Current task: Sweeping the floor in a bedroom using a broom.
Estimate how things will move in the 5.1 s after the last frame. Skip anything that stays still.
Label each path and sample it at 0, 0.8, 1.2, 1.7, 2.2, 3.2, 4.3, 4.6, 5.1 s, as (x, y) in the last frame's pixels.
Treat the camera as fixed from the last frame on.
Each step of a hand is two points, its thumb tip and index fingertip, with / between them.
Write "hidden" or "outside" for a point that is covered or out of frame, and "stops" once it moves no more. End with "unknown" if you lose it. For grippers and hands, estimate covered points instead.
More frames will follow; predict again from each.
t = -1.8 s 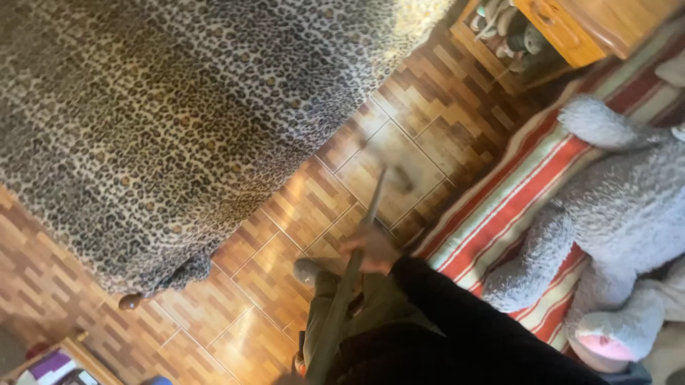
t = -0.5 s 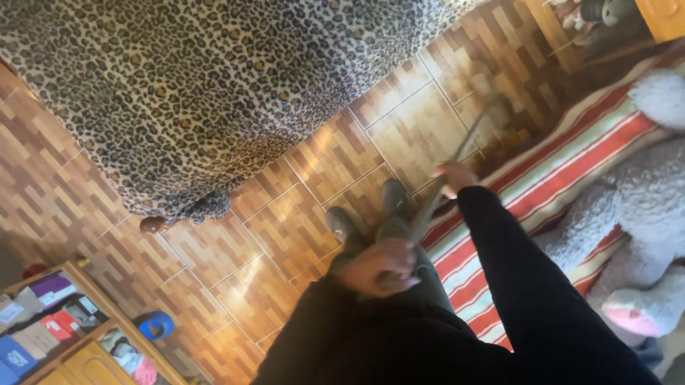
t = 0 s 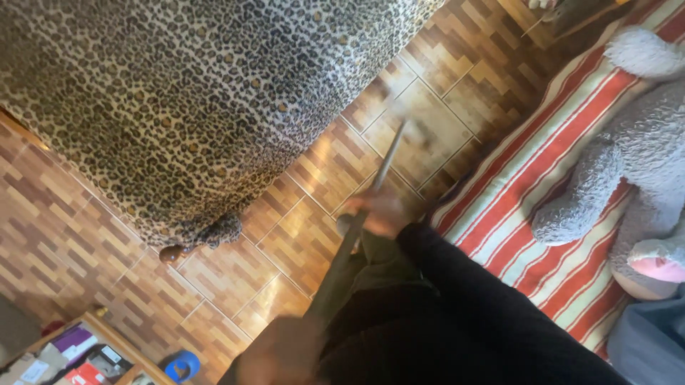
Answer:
broom with wooden handle: (367, 201) (301, 221) (307, 207) (296, 250) (259, 332) (275, 266) (377, 98) (465, 53) (418, 132)
left hand: (356, 322)/(332, 323) (371, 244)/(354, 252) (319, 274)/(305, 285) (315, 384)/outside outside outside unknown
right hand: (355, 230)/(346, 215) (291, 258)/(295, 251) (307, 226)/(309, 221) (309, 259)/(308, 258) (268, 361)/(271, 355) (276, 287)/(275, 280) (351, 91)/(360, 102) (421, 68)/(432, 66) (381, 121)/(380, 139)

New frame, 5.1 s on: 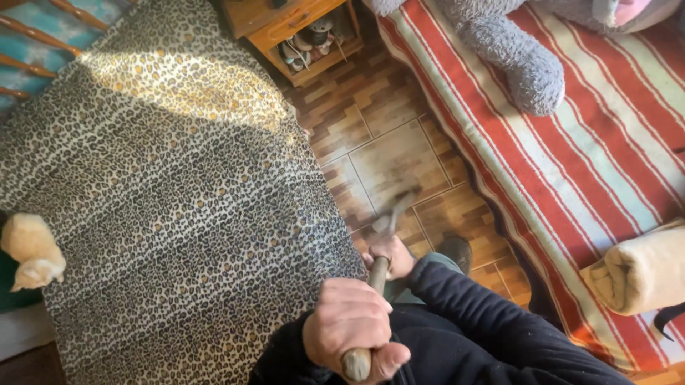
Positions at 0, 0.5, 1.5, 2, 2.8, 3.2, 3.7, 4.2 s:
broom with wooden handle: (381, 260) (420, 159) (432, 148) (472, 269) (477, 257) (420, 235) (358, 234) (351, 240)
left hand: (409, 358)/(372, 346) (472, 249)/(456, 249) (481, 219)/(465, 228) (511, 354)/(477, 356) (566, 382)/(522, 378) (481, 363)/(454, 363) (394, 322)/(371, 338) (406, 326)/(390, 342)
right hand: (364, 255)/(380, 261) (400, 175)/(407, 170) (419, 166)/(413, 155) (436, 265)/(454, 271) (436, 257)/(451, 259) (400, 237)/(415, 243) (355, 248)/(361, 244) (345, 245)/(355, 245)

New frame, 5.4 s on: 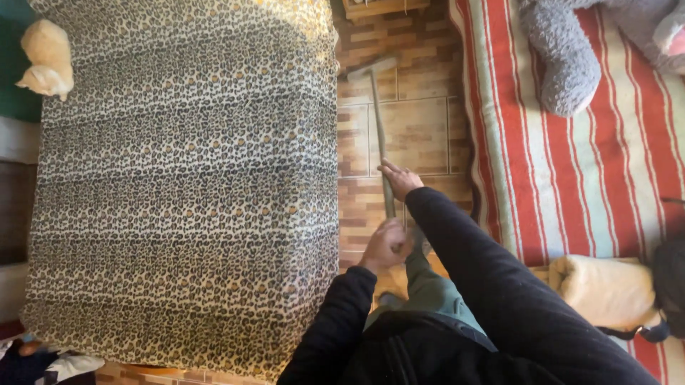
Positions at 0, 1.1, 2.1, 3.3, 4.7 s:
broom with wooden handle: (383, 160) (345, 272) (347, 282) (341, 328) outside
left hand: (412, 244)/(397, 251) (360, 378)/outside outside outside outside
right hand: (386, 183)/(377, 170) (348, 276)/(344, 266) (344, 279)/(345, 272) (339, 317)/(339, 306) (325, 364)/(332, 361)

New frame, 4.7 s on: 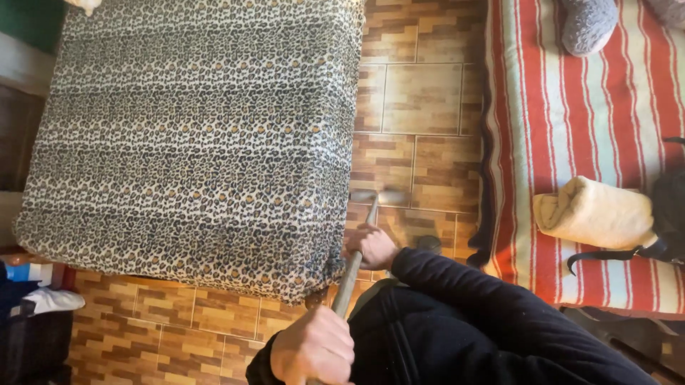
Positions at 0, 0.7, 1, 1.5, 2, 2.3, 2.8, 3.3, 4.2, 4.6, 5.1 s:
broom with wooden handle: (356, 255) (378, 190) (369, 251) (386, 157) (372, 262) (382, 213) (400, 206) (461, 187) (452, 244) (487, 188) (464, 276)
left hand: outside/(315, 366) (397, 266)/(387, 270) (396, 346)/(360, 344) (410, 230)/(403, 235) (396, 366)/(352, 355) (411, 308)/(380, 312) (427, 286)/(402, 288) (510, 284)/(485, 281) (466, 332)/(453, 323) (524, 288)/(498, 284) outside/(456, 361)
right hand: (348, 254)/(354, 252) (379, 210)/(371, 201) (353, 265)/(366, 261) (387, 183)/(377, 167) (359, 273)/(369, 269) (369, 224)/(371, 223) (384, 219)/(388, 216) (433, 193)/(441, 199) (422, 240)/(433, 246) (455, 190)/(462, 193) (429, 258)/(438, 266)

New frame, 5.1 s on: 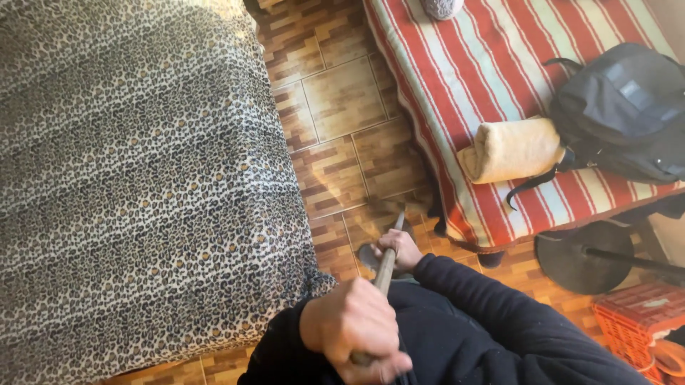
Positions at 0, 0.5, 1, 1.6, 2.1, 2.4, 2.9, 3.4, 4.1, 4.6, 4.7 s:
broom with wooden handle: (390, 257) (385, 208) (398, 316) (432, 315) (442, 349) (422, 260) (442, 374) (417, 238) (414, 280) (409, 301) (411, 331)
left hand: (400, 363)/(358, 348) (411, 304)/(388, 308) outside outside outside (471, 354)/(452, 360) outside (465, 336)/(444, 340) outside outside outside
right hand: (374, 248)/(385, 252) (378, 198)/(376, 196) (375, 291)/(388, 296) (410, 298)/(413, 292) (408, 314)/(421, 323) (410, 262)/(411, 252) (408, 336)/(428, 342) (406, 241)/(403, 229) (394, 260)/(399, 257) (393, 279)/(400, 274) (391, 300)/(400, 296)

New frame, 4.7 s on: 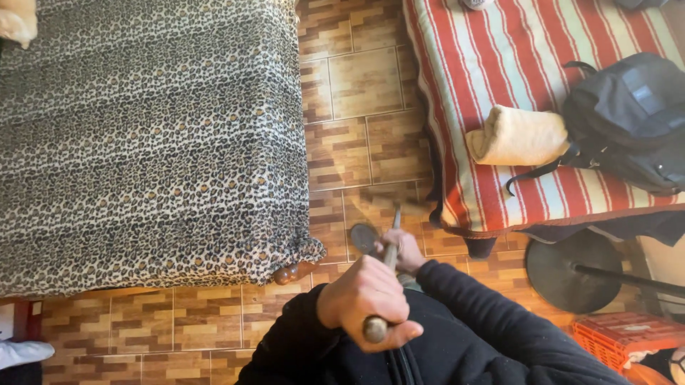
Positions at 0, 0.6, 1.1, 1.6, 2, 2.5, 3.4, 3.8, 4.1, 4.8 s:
broom with wooden handle: (392, 251) (400, 189) (397, 317) (372, 227) (309, 353) (281, 332) outside (351, 364) outside outside
left hand: (415, 325)/(376, 319) (427, 266)/(415, 270) outside (400, 331)/(393, 337) outside outside outside outside outside outside
right hand: (377, 245)/(386, 243) (396, 198)/(393, 187) (377, 301)/(394, 305) (373, 242)/(368, 229) (314, 339)/(323, 332) (292, 313)/(295, 305) (318, 353)/(328, 361) (345, 353)/(348, 342) outside (348, 383)/(356, 384)

